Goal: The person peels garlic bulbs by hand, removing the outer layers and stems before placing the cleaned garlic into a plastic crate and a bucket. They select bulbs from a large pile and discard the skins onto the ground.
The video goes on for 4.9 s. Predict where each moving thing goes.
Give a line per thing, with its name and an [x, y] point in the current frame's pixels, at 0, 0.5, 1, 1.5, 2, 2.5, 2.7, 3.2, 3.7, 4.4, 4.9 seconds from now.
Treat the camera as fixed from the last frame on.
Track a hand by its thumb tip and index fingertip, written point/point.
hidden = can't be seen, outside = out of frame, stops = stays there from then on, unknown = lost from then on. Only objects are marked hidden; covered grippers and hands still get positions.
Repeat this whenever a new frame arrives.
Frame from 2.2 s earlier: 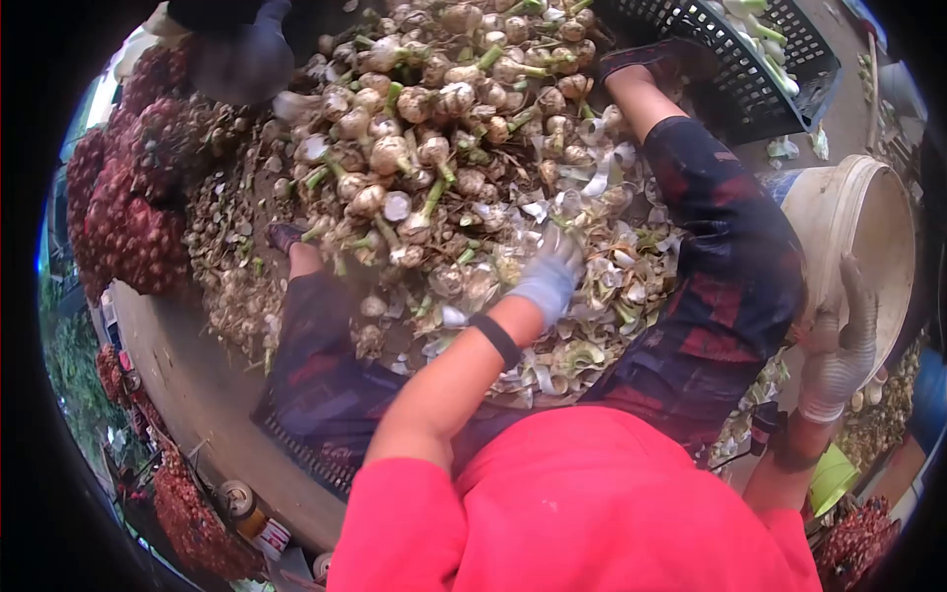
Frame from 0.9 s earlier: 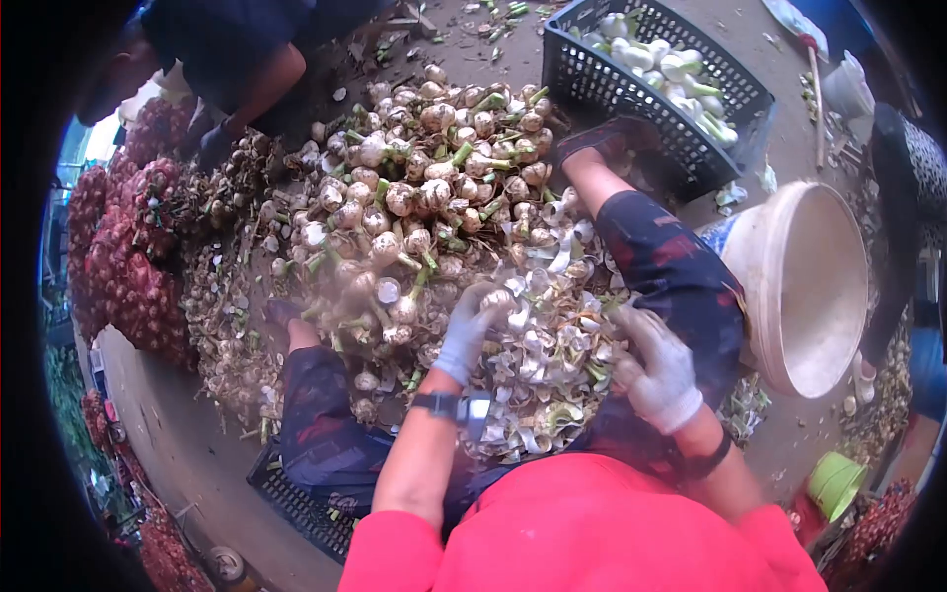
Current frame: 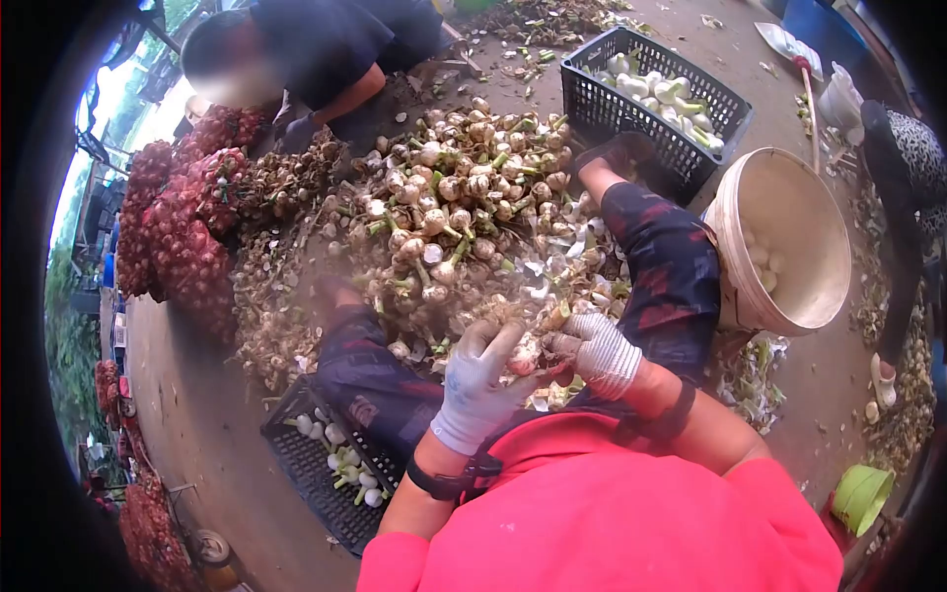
garlic bulb with stem: [524, 352] [529, 314] [511, 327] [507, 337] [496, 355] [473, 341] [478, 332] [756, 197] hidden hidden hidden
garlic bulb with stem: hidden hidden hidden hidden hidden hidden hidden hidden [523, 326] [539, 311] [500, 301]
left hand: [531, 373]/[518, 326] [508, 302]/[529, 294] [470, 292]/[522, 299] [520, 320]/[516, 289] [489, 331]/[503, 288] [443, 307]/[485, 288] [446, 309]/[483, 301] [484, 308]/[480, 300] [514, 308]/[515, 307] [553, 329]/[520, 291] [492, 319]/[496, 288]
right hand: [547, 336]/[537, 349] [562, 337]/[544, 335] [553, 351]/[539, 347] [530, 341]/[525, 342] [550, 367]/[550, 373] [519, 359]/[517, 361] [558, 350]/[534, 317] [767, 241]/[754, 189] [538, 314]/[519, 277] [553, 312]/[546, 298] [596, 313]/[567, 287]

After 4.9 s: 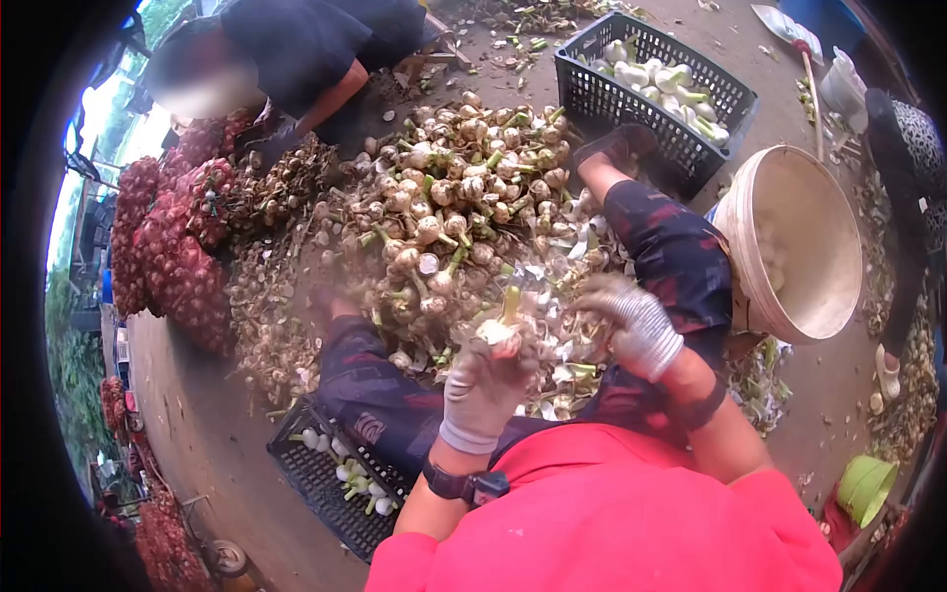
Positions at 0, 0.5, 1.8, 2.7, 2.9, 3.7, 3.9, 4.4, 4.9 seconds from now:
garlic bulb with stem: [502, 336] [539, 366] [530, 357] [519, 364] [534, 369] [529, 362] [536, 362] [548, 381] [551, 353]
left hand: [494, 357]/[497, 320] [546, 388]/[529, 346] [507, 351]/[526, 344] [525, 387]/[509, 330] [532, 390]/[530, 337] [524, 376]/[521, 330] [534, 376]/[523, 331] [538, 394]/[536, 333] [544, 370]/[541, 310]
right hand: [604, 338]/[573, 311] [563, 347]/[545, 348] [561, 360]/[546, 348] [597, 339]/[583, 290] [562, 376]/[556, 359] [571, 349]/[567, 329] [555, 366]/[570, 360] [576, 377]/[574, 365] [597, 324]/[589, 274]

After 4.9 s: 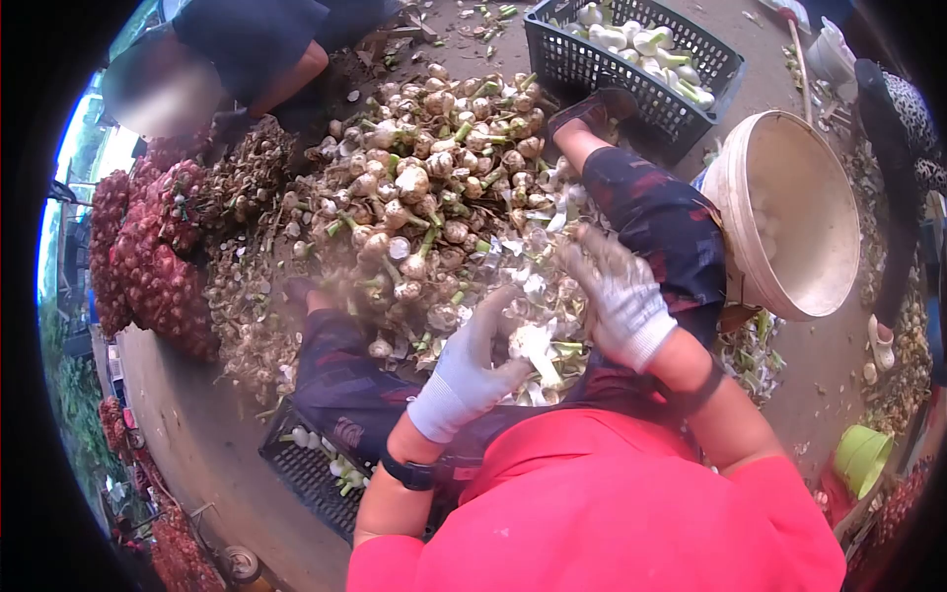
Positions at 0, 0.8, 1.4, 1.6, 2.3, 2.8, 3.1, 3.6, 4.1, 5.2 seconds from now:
garlic bulb with stem: [530, 345] [556, 337] [582, 316] [807, 223] hidden hidden hidden hidden hidden hidden
garlic bulb with stem: hidden hidden hidden [508, 354] [468, 302] [527, 371] [517, 368] [505, 346] [529, 324] [508, 346]
left hand: [523, 364]/[517, 297] [549, 342]/[557, 348] [523, 340]/[535, 344] [513, 358]/[503, 357] [484, 309]/[459, 284] [539, 382]/[514, 366] [532, 390]/[502, 349] [476, 318]/[520, 317] [510, 368]/[493, 307] [517, 374]/[522, 369]
right hand: [579, 309]/[567, 255] [562, 356]/[546, 313] [581, 335]/[576, 288] [806, 229]/[825, 187] [530, 317]/[521, 304] [553, 343]/[533, 345] [552, 351]/[539, 363] [545, 358]/[520, 362] [558, 377]/[540, 380] [533, 354]/[541, 342]

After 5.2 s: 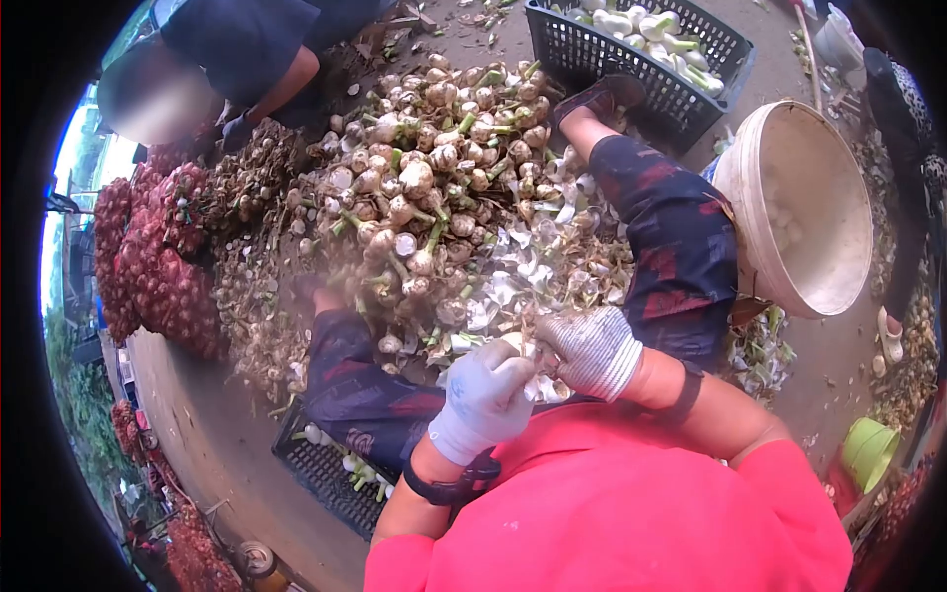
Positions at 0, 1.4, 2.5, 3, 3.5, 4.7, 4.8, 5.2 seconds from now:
garlic bulb with stem: [518, 349] [750, 247] hidden hidden hidden hidden hidden hidden
garlic bulb with thick green stem: hidden hidden hidden hidden hidden [469, 374] [480, 392] [547, 378]
heap of garlic skins: [540, 281] [540, 281] [504, 354] [705, 309] [744, 410] [769, 363] stops
left hand: [527, 378]/[532, 375] [488, 281]/[499, 268] [481, 331]/[477, 348] [557, 335]/[547, 332] [548, 293]/[539, 273] [502, 387]/[485, 350] [499, 399]/[501, 359] [550, 352]/[568, 340]
right hand: [544, 356]/[551, 343] [743, 288]/[737, 238] [586, 317]/[579, 307] [664, 331]/[661, 324] [744, 365]/[753, 340] [543, 329]/[536, 300] [547, 325]/[564, 265] [550, 314]/[564, 247]

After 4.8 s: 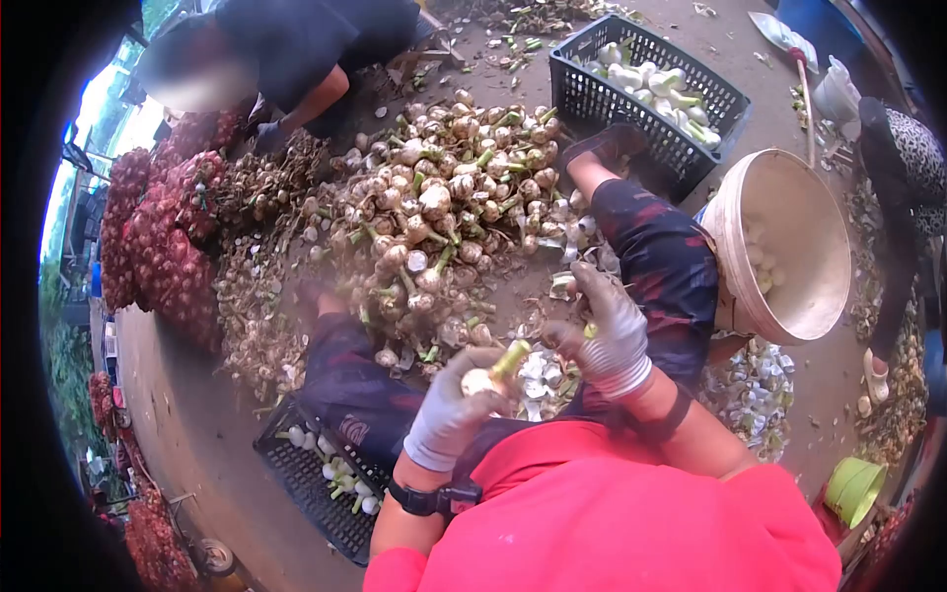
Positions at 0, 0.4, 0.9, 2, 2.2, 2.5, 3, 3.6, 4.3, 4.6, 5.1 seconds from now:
garlic bulb with thick green stem: [484, 382] [545, 374] [495, 335] [531, 305] [535, 318] [467, 301] [686, 191] hidden hidden hidden hidden
garlic bulb with thin green stem: hidden hidden hidden hidden hidden hidden hidden [539, 244] [543, 354] [530, 367] [553, 367]
left hand: [502, 387]/[504, 356] [549, 349]/[565, 344] [516, 337]/[479, 302] [517, 323]/[513, 318] [496, 334]/[505, 325] [432, 310]/[437, 309] [607, 247]/[596, 194] [540, 252]/[534, 235] [545, 371]/[540, 325] [536, 372]/[533, 338] [547, 367]/[554, 336]
right hand: [549, 325]/[567, 276] [551, 320]/[569, 260] [542, 310]/[524, 311] [536, 346]/[535, 332] [572, 291]/[575, 278] [650, 405]/[631, 419] [524, 345]/[521, 333] [578, 265]/[575, 252] [556, 327]/[553, 348] [557, 353]/[544, 361] [597, 359]/[574, 376]

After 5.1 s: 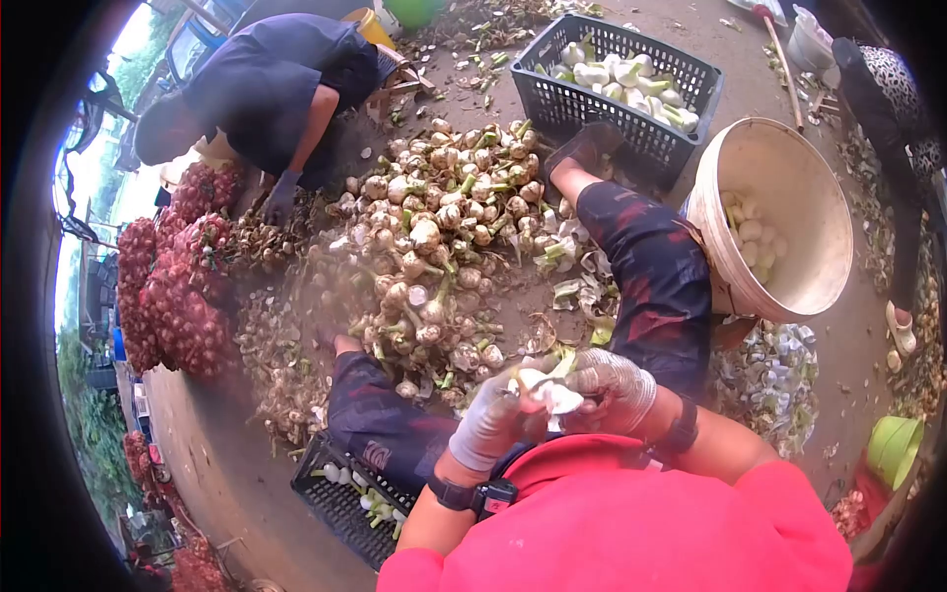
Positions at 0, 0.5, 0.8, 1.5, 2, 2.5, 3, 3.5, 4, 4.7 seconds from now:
garlic bulb with thin green stem: [533, 388] [517, 381] [500, 347] [532, 370] [699, 317] hidden hidden hidden hidden hidden
garlic bulb with dry stem: hidden hidden hidden hidden hidden hidden [525, 336] [526, 398] [538, 392] [529, 373]
left hand: [523, 390]/[537, 356] [491, 374]/[496, 365] [483, 355]/[477, 332] [514, 387]/[526, 348] [627, 343]/[619, 261] [551, 251]/[551, 240] [535, 333]/[525, 319] [540, 410]/[514, 364] [549, 399]/[530, 357] [504, 343]/[534, 346]
right hand: [572, 377]/[553, 395] [568, 366]/[572, 363] [570, 367]/[576, 338] [551, 364]/[560, 358] [585, 362]/[571, 357] [578, 327]/[565, 306] [543, 321]/[536, 328] [539, 371]/[531, 376] [550, 366]/[546, 383] [552, 368]/[534, 367]

